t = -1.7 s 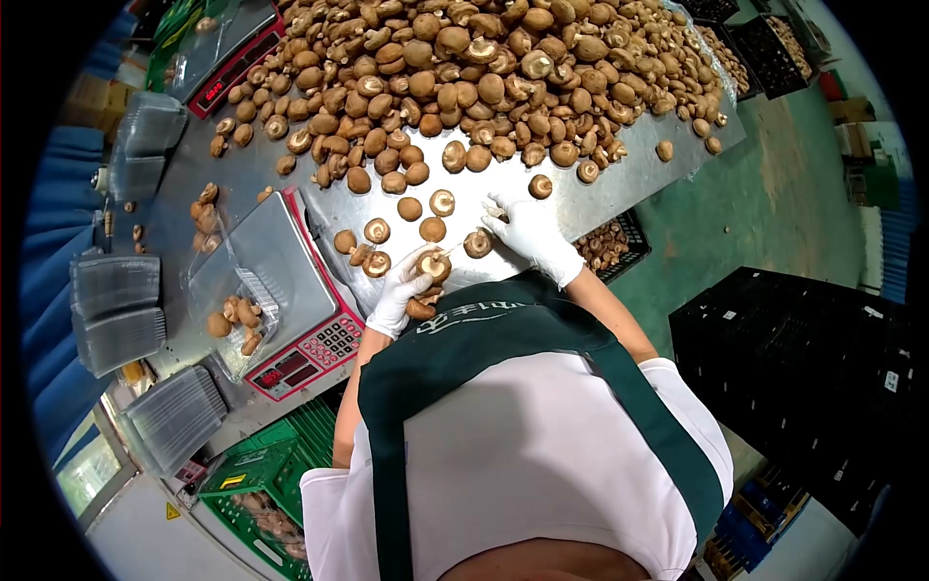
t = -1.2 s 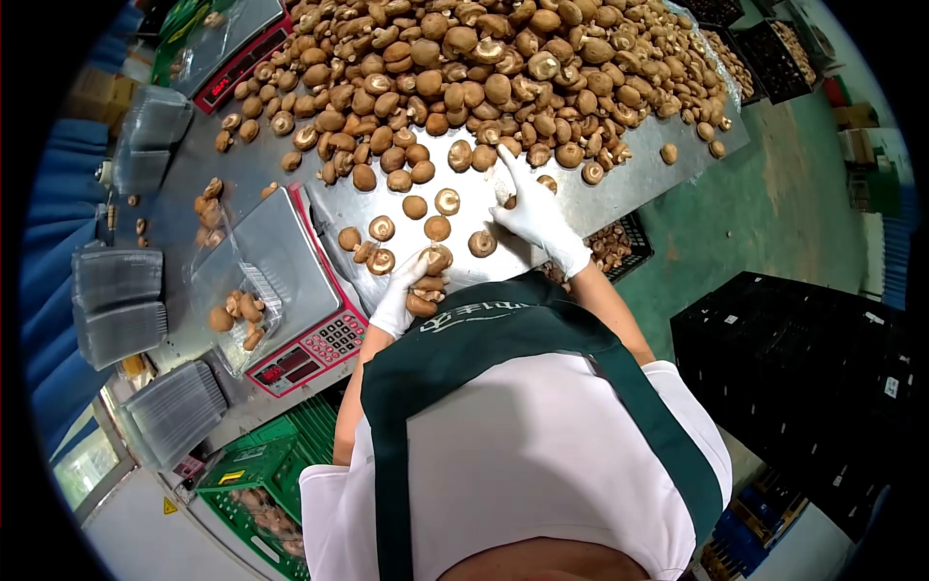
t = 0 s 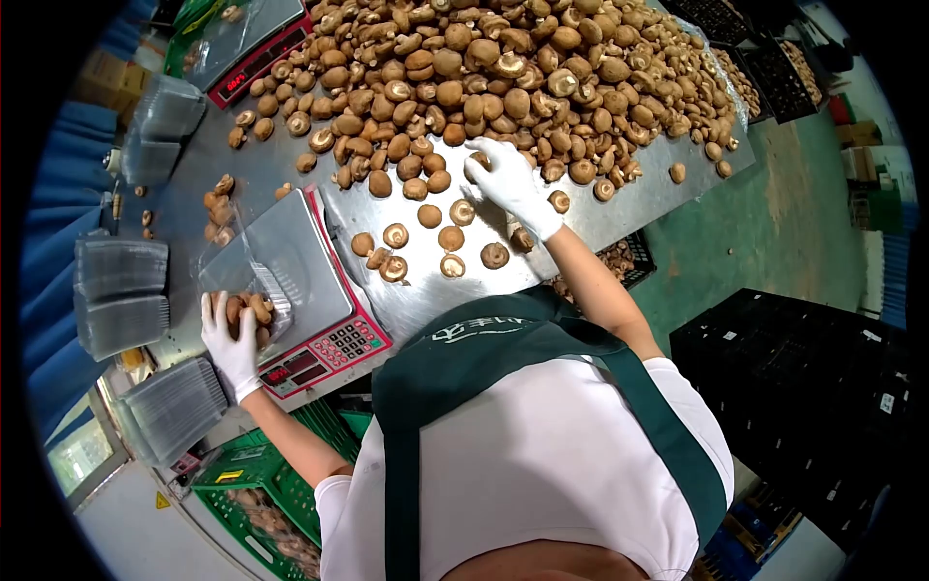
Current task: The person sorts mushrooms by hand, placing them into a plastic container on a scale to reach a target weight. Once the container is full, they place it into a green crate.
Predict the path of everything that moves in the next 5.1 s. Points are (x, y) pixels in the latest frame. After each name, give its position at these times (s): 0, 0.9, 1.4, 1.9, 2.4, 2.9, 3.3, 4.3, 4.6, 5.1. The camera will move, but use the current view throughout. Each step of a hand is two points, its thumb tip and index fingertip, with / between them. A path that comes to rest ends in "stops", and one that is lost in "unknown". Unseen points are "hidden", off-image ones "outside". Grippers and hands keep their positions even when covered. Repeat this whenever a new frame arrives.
handful of brown mushrooms: hidden hidden hidden (431, 244) (415, 251) (435, 253) (418, 268) (399, 276) (394, 282) (209, 332)
brown mushroom: hidden hidden hidden hidden hidden hidden hidden (399, 161) (343, 172) (297, 182)
left hand: (238, 311)/(214, 294) (411, 202)/(392, 171) (462, 247)/(459, 221) (419, 213)/(434, 215) (419, 230)/(424, 213) (425, 221)/(450, 212) (404, 243)/(426, 237) (378, 254)/(400, 246) (378, 256)/(402, 247) (214, 324)/(198, 318)
right hand: (466, 163)/(470, 147) (498, 174)/(502, 149) (477, 191)/(478, 154) (442, 183)/(445, 159) (464, 173)/(465, 137) (445, 233)/(455, 217) (431, 197)/(441, 195) (392, 152)/(385, 152) (343, 183)/(356, 169) (293, 196)/(301, 176)

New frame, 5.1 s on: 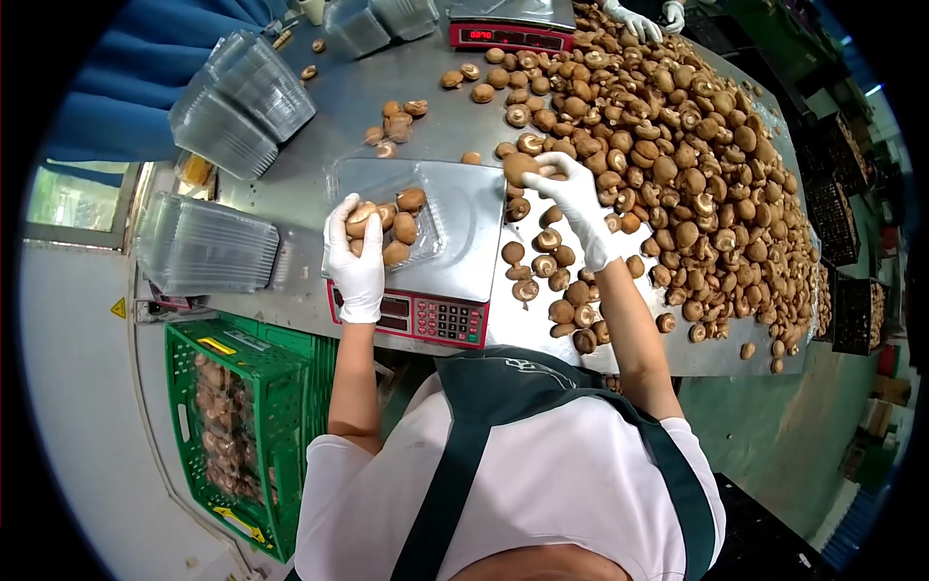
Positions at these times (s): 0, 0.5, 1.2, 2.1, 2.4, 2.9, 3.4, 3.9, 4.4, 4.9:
brown mushroom: (521, 168) (414, 227) (414, 233) (414, 233) (414, 233) (414, 233) hidden hidden hidden hidden
left hand: (375, 219)/(361, 200) (367, 224)/(356, 198) (269, 221)/(288, 204) (369, 201)/(364, 194) (361, 187)/(357, 181) (307, 176)/(307, 177) (308, 170)/(307, 168) (342, 186)/(324, 165) (395, 220)/(380, 186) (390, 232)/(383, 200)
right hand: (523, 179)/(532, 168) (405, 239)/(418, 187) (422, 178)/(412, 168) (440, 147)/(444, 149) (525, 272)/(540, 264) (476, 228)/(471, 190) (405, 209)/(409, 190) (409, 210)/(397, 177) (414, 233)/(422, 190) (693, 310)/(700, 304)

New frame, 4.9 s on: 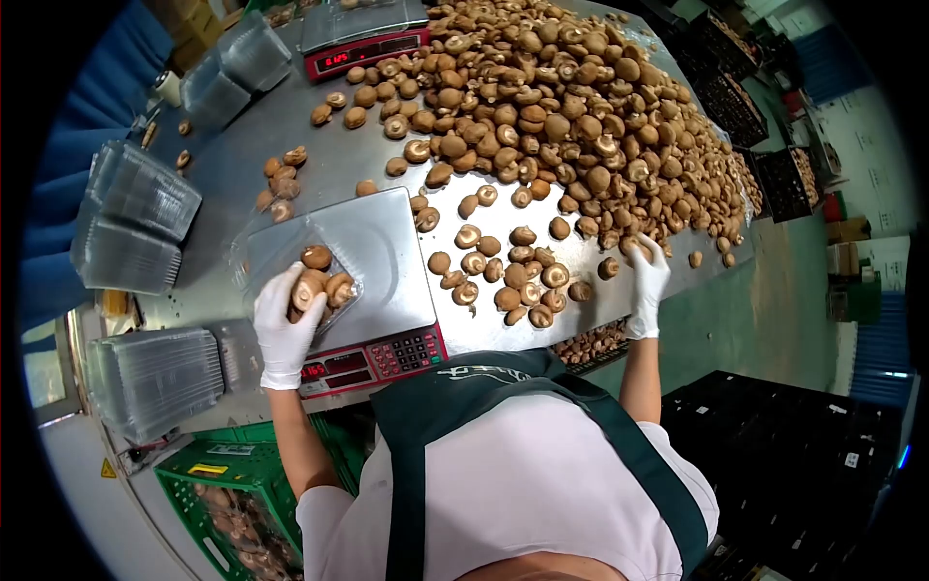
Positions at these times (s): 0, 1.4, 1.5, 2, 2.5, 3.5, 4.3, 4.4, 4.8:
brown mushroom: (634, 247) (373, 212) (334, 265) (340, 262) (345, 259) (345, 259) hidden hidden hidden
brown mushroom: hidden (291, 266) (272, 265) hidden hidden hidden hidden hidden hidden
brown mushroom: hidden hidden hidden hidden hidden (437, 180) (377, 221) (354, 230) (339, 262)
brown mushroom: hidden hidden hidden (314, 265) (314, 265) (314, 265) (310, 248) (294, 253) (336, 265)
left hand: (316, 297)/(297, 268) (300, 283)/(274, 258) (284, 278)/(258, 259) (357, 305)/(320, 255) (208, 292)/(209, 286) (248, 269)/(241, 258) (292, 254)/(283, 235) (269, 260)/(261, 240) (304, 283)/(293, 252)
right hand: (631, 248)/(636, 239) (343, 221)/(338, 190) (318, 270)/(305, 233) (387, 273)/(374, 266) (654, 282)/(655, 284) (433, 189)/(439, 162) (378, 243)/(372, 196) (357, 256)/(347, 203) (341, 277)/(325, 240)

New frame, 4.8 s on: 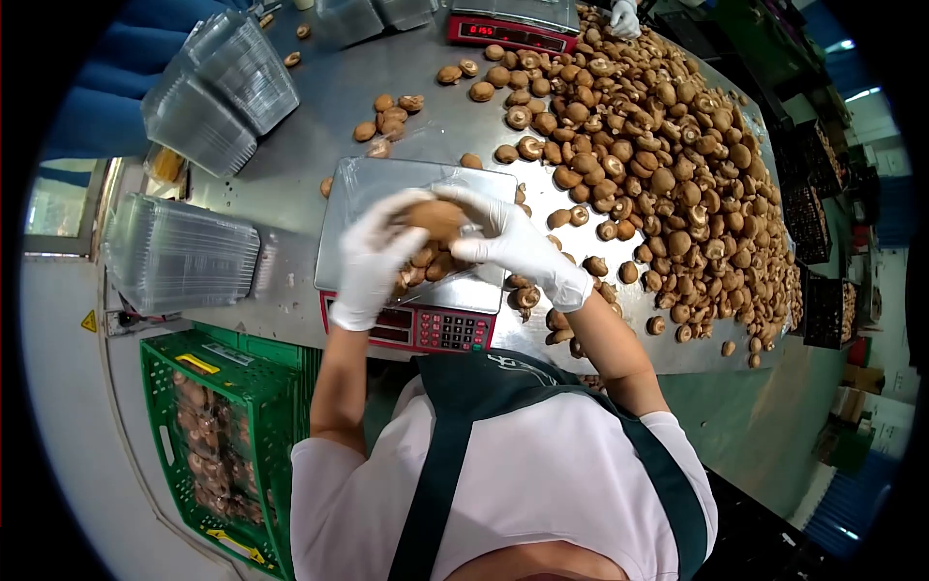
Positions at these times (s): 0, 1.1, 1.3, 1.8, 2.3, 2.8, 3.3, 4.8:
clear plastic clamshell container: (414, 247) (422, 238) (422, 237) (428, 241) (435, 247) (439, 235) (440, 216) (423, 217)
left hand: (411, 226)/(411, 192) (373, 294)/(362, 270) (378, 295)/(375, 287) (384, 307)/(379, 295) (392, 311)/(383, 299) (433, 295)/(423, 218) (424, 260)/(415, 225) (450, 259)/(440, 247)
right hand: (453, 237)/(443, 194) (485, 252)/(491, 236) (487, 259)/(490, 253) (497, 277)/(498, 267) (505, 267)/(503, 254) (485, 281)/(501, 228) (488, 248)/(497, 226) (547, 314)/(557, 280)

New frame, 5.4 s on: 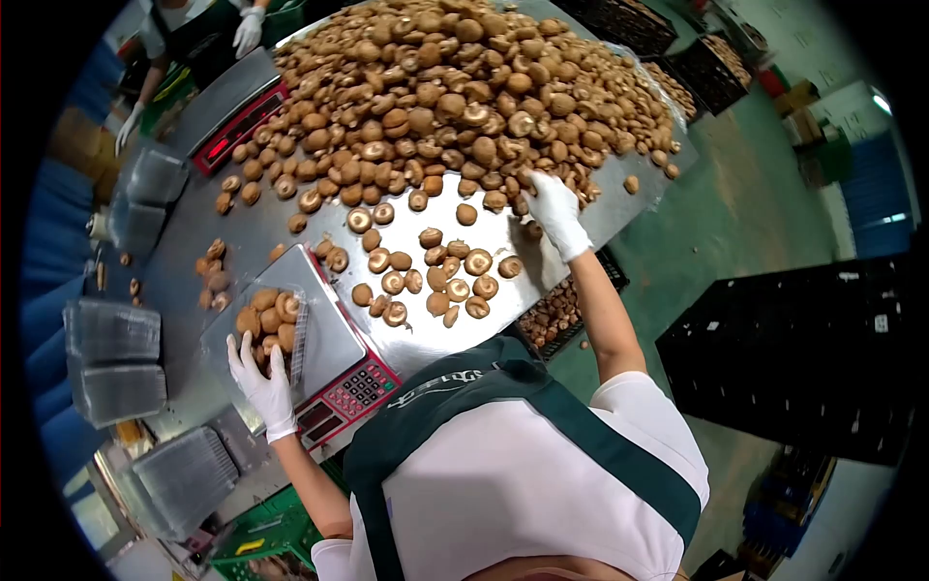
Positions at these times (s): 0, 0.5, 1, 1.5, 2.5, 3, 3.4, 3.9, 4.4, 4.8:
clear plastic clamshell container: (267, 325) (267, 325) (267, 325) (252, 353) (271, 337) (272, 340) (296, 523) (315, 564) hidden hidden
brown mushroom: (528, 180) (413, 184) hidden hidden hidden hidden hidden hidden hidden hidden
left hand: (272, 349)/(243, 334) (230, 439)/(222, 434) (204, 387)/(202, 379) (201, 409)/(202, 392) (233, 473)/(237, 460) (303, 431)/(307, 414) (290, 561)/(278, 544) (304, 564)/(318, 572) (153, 506)/(136, 504) (149, 491)/(144, 500)
right hand: (524, 194)/(529, 175) (420, 205)/(414, 169) (288, 355)/(255, 330) (305, 275)/(303, 250) (321, 262)/(323, 261) (255, 296)/(258, 276) (319, 458)/(318, 456) (320, 448)/(322, 446) (374, 425)/(375, 420) (422, 396)/(421, 389)

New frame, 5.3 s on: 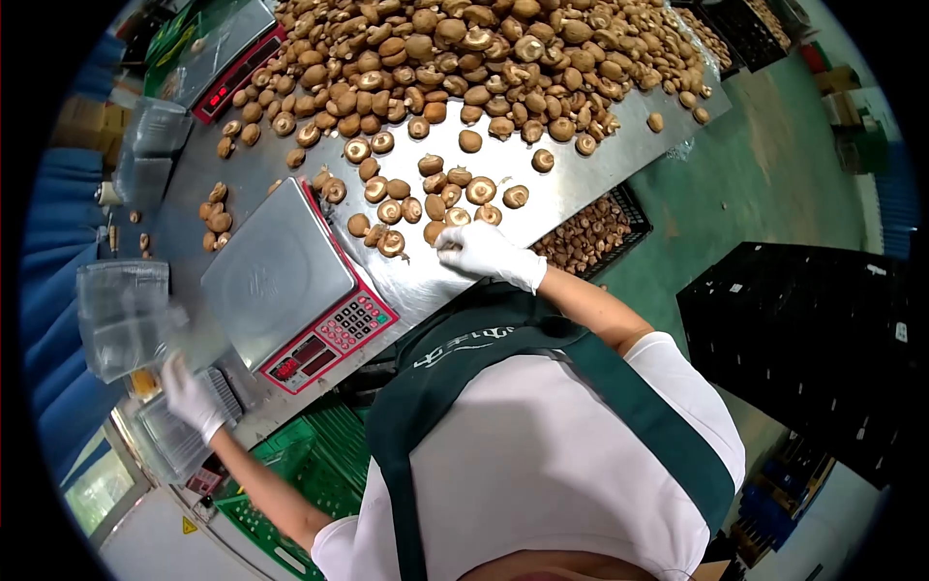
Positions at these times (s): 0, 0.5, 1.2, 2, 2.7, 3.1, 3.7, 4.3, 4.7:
clear plastic clamshell container: (163, 334) (255, 288) (263, 290) stops
handful of brown mushrooms: hidden hidden hidden (347, 127) (353, 121) (353, 131) (232, 301) (274, 290) (274, 290)
brown mushroom: hidden hidden hidden hidden hidden (393, 118) (250, 269) (258, 258) (258, 258)
left hand: (179, 362)/(176, 355) (292, 328)/(280, 318) (380, 123)/(353, 100) (357, 126)/(348, 117) (354, 120)/(347, 109) (360, 135)/(342, 120) (222, 306)/(209, 290) (223, 238)/(210, 227) (266, 133)/(256, 129)
right hand: (443, 257)/(439, 250) (437, 209)/(431, 200) (484, 156)/(479, 156) (385, 130)/(382, 107) (416, 119)/(399, 105) (401, 133)/(393, 120) (259, 273)/(238, 248) (335, 104)/(329, 95) (348, 141)/(341, 128)

